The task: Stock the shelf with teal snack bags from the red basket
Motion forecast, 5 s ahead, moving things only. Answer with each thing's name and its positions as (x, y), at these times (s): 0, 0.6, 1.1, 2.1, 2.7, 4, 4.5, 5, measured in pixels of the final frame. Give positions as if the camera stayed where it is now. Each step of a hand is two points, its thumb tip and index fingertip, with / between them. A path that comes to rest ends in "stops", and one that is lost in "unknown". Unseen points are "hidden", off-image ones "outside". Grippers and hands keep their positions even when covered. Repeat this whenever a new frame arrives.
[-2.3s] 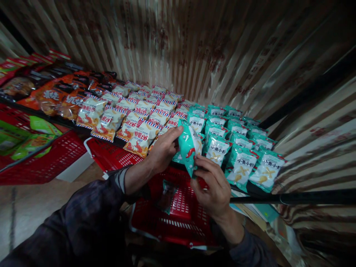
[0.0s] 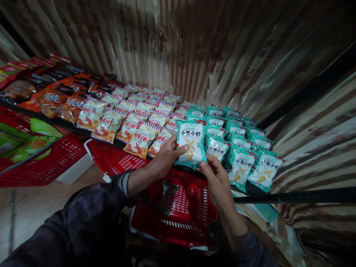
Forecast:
teal and white snack bag: (190, 144) (203, 165) (206, 170) (202, 157) (191, 158) (188, 154) (188, 150) (189, 148)
left hand: (193, 147)/(190, 137) (195, 173)/(200, 157) (198, 179)/(201, 159) (191, 168)/(194, 153) (185, 167)/(184, 164) (186, 163)/(188, 153) (185, 159)/(185, 148) (187, 154)/(187, 146)
right hand: (203, 162)/(203, 156) (216, 158)/(215, 155) (223, 156)/(219, 159) (217, 157)/(220, 147) (195, 167)/(193, 165) (192, 157)/(192, 154) (190, 155)/(191, 152) (191, 150)/(191, 149)

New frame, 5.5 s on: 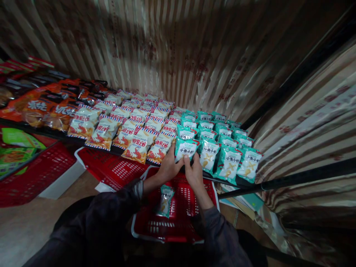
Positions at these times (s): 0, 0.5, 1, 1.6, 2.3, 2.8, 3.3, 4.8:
left hand: (183, 157)/(177, 141) (182, 157)/(177, 141) (181, 154)/(177, 140) (180, 153)/(177, 139) (180, 153)/(175, 139) (181, 157)/(177, 141) (181, 158)/(177, 138) (177, 167)/(182, 153)
right hand: (187, 155)/(188, 151) (187, 156)/(190, 150) (190, 154)/(190, 151) (191, 152)/(192, 149) (189, 156)/(195, 147) stops

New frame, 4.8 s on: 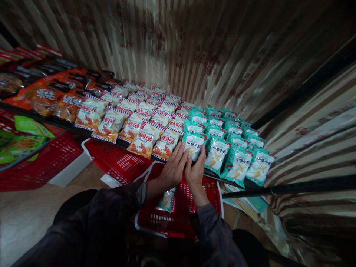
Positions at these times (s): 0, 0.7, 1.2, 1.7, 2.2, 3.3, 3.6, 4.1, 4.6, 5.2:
right hand: (190, 156)/(203, 146) (191, 158)/(202, 145) (191, 156)/(203, 144) (191, 162)/(199, 148) (190, 162)/(198, 148) (191, 164)/(199, 151) (194, 163)/(201, 149) (197, 161)/(204, 146) (199, 150)/(212, 137) (201, 136)/(214, 126)

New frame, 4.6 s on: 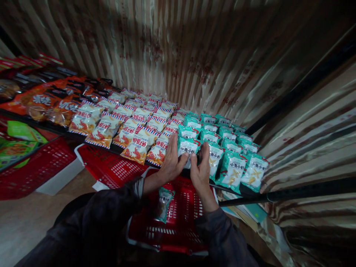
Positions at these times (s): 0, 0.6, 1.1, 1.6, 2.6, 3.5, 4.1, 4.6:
teal and white snack bag: (187, 153) (186, 155) (186, 155) (186, 155) (187, 160) (189, 153) stops
left hand: (186, 154)/(176, 133) (191, 143)/(178, 124) (191, 140)/(179, 124) (190, 144)/(181, 128) stops
right hand: (194, 155)/(206, 142) (195, 142)/(208, 132) (194, 139)/(207, 128) (198, 144)/(204, 130) (175, 169)/(187, 156) (182, 162)/(191, 147) stops

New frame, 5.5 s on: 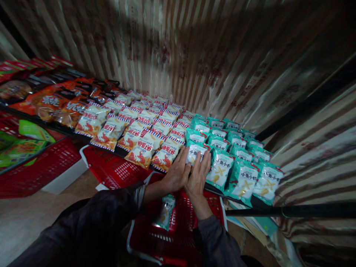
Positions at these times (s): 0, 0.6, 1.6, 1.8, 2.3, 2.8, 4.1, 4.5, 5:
left hand: (189, 164)/(188, 147) (188, 166)/(186, 148) (187, 170)/(190, 149) (189, 169)/(189, 147) (190, 164)/(186, 143) (194, 157)/(185, 136) (196, 155)/(189, 137) (195, 155)/(190, 137) (193, 153)/(191, 138)
right hand: (190, 166)/(201, 153) (190, 166)/(200, 153) (191, 173)/(202, 159) (194, 174)/(203, 159) (198, 163)/(209, 151) (199, 156)/(213, 146) (200, 156)/(209, 144) (199, 156)/(207, 145) (198, 157)/(206, 145)

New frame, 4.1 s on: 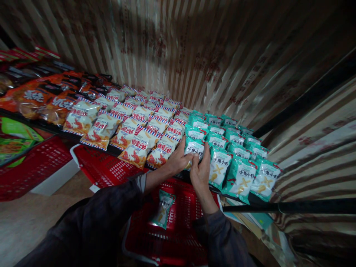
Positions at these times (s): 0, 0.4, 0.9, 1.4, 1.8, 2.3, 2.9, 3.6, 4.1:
left hand: (193, 153)/(185, 134) (192, 154)/(187, 134) (190, 151)/(188, 136) (188, 156)/(188, 141) (187, 155)/(188, 140) (188, 156)/(187, 142) (191, 162)/(190, 147) (189, 164)/(195, 149) (190, 165)/(195, 147)
right hand: (197, 154)/(206, 142) (196, 154)/(204, 143) (195, 155)/(203, 143) (194, 156)/(205, 144) (193, 158)/(204, 145) (191, 163)/(200, 148) (192, 164)/(201, 151) (196, 153)/(198, 138) (197, 139)/(199, 129)

